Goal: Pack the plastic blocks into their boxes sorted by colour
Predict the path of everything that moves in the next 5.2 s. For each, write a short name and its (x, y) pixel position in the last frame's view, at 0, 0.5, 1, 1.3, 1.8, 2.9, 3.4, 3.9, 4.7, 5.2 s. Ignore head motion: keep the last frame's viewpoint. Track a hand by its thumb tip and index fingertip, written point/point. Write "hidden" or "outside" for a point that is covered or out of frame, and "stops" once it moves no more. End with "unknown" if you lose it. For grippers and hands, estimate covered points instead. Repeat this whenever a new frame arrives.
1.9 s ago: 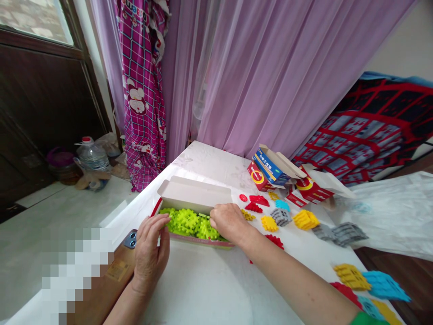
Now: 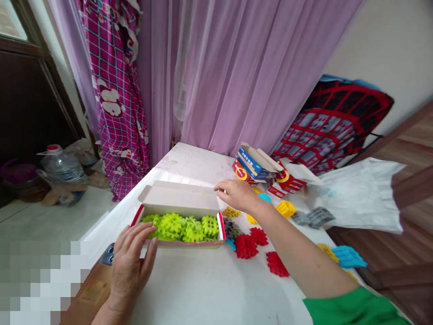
red and green cardboard box: (179, 230) (173, 226) (168, 222) (175, 224) (174, 227) (171, 224) (171, 224) (173, 224) stops
small lime green plastic block: hidden (217, 208) (214, 205) (223, 192) hidden hidden hidden hidden hidden hidden
right hand: (220, 193)/(214, 193) (230, 205)/(224, 202) (216, 212)/(213, 203) (228, 198)/(226, 191) (175, 221)/(175, 213) (245, 228)/(243, 228) (230, 214)/(231, 216) (244, 230)/(239, 230) stops

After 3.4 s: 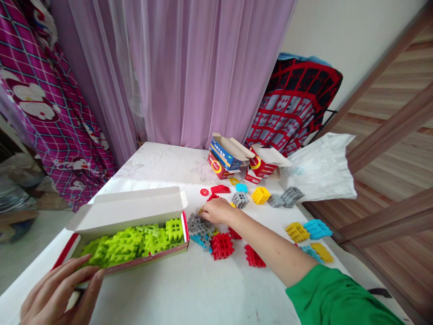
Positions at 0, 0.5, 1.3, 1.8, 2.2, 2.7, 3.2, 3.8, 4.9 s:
red and green cardboard box: (130, 246) (130, 246) (131, 248) (130, 248) (129, 248) (139, 247) (137, 252) (135, 251) (140, 249)
small lime green plastic block: hidden hidden (213, 230) (214, 229) (212, 221) (164, 216) (93, 253) hidden hidden
right hand: (202, 216)/(206, 217) (219, 229)/(215, 230) (218, 227)/(216, 225) (218, 228)/(216, 227) (219, 225)/(216, 222) (173, 216)/(172, 216) (101, 247)/(109, 254) (136, 236)/(129, 241) (108, 249)/(107, 251)

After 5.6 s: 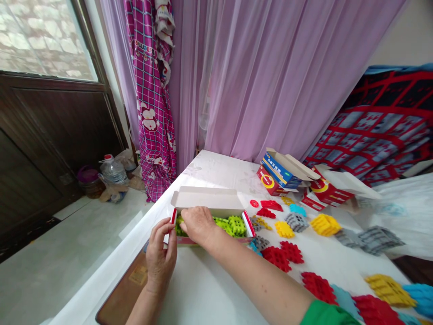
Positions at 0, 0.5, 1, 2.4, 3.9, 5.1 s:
left hand: (173, 232)/(174, 227) (174, 232)/(175, 227) (173, 232)/(174, 227) (177, 225)/(177, 216) (178, 230)/(176, 221) (178, 231)/(177, 221)
right hand: (184, 222)/(185, 221) (194, 223)/(185, 225) (189, 224)/(190, 226) (259, 209)/(255, 207) (235, 229)/(234, 230) (234, 225)/(231, 225)

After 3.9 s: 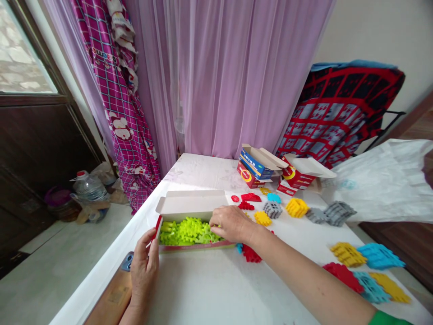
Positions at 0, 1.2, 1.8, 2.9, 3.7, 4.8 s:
right hand: (213, 229)/(213, 230) (212, 224)/(211, 225) (198, 227)/(202, 227) (185, 234)/(187, 233) (229, 203)/(226, 204) (203, 226)/(205, 227)

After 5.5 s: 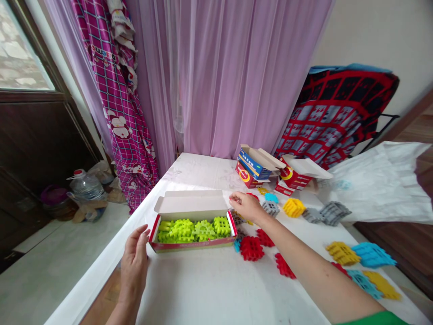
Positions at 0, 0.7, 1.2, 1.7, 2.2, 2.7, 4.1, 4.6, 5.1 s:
red and green cardboard box: (193, 232) (193, 232) (189, 233) (195, 230) (196, 240) (196, 241) (195, 239) (192, 236) (193, 236)
right hand: (231, 201)/(228, 199) (239, 192)/(236, 199) (220, 192)/(219, 194) (228, 193)/(222, 193) (242, 226)/(233, 216) (237, 227)/(231, 216) (229, 201)/(226, 201) (227, 192)/(226, 197) (232, 199)/(223, 193)

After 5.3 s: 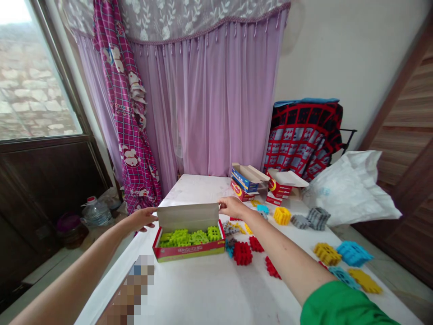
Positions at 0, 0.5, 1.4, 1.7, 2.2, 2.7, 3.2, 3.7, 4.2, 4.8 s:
left hand: (163, 218)/(161, 212) (161, 226)/(159, 222) (161, 241)/(159, 235) (159, 242)/(159, 235) (160, 240)/(160, 236) (160, 240)/(159, 235) (160, 241)/(160, 236) (159, 245)/(161, 240) (182, 249)/(184, 223) (182, 238)/(185, 218)
right hand: (221, 212)/(217, 210) (222, 220)/(219, 217) (227, 230)/(219, 228) (221, 238)/(218, 230) (220, 233)/(219, 231) (220, 234)/(219, 232) (220, 234)/(220, 233) (220, 238)/(220, 237) (221, 250)/(218, 251) (280, 244)/(271, 241)

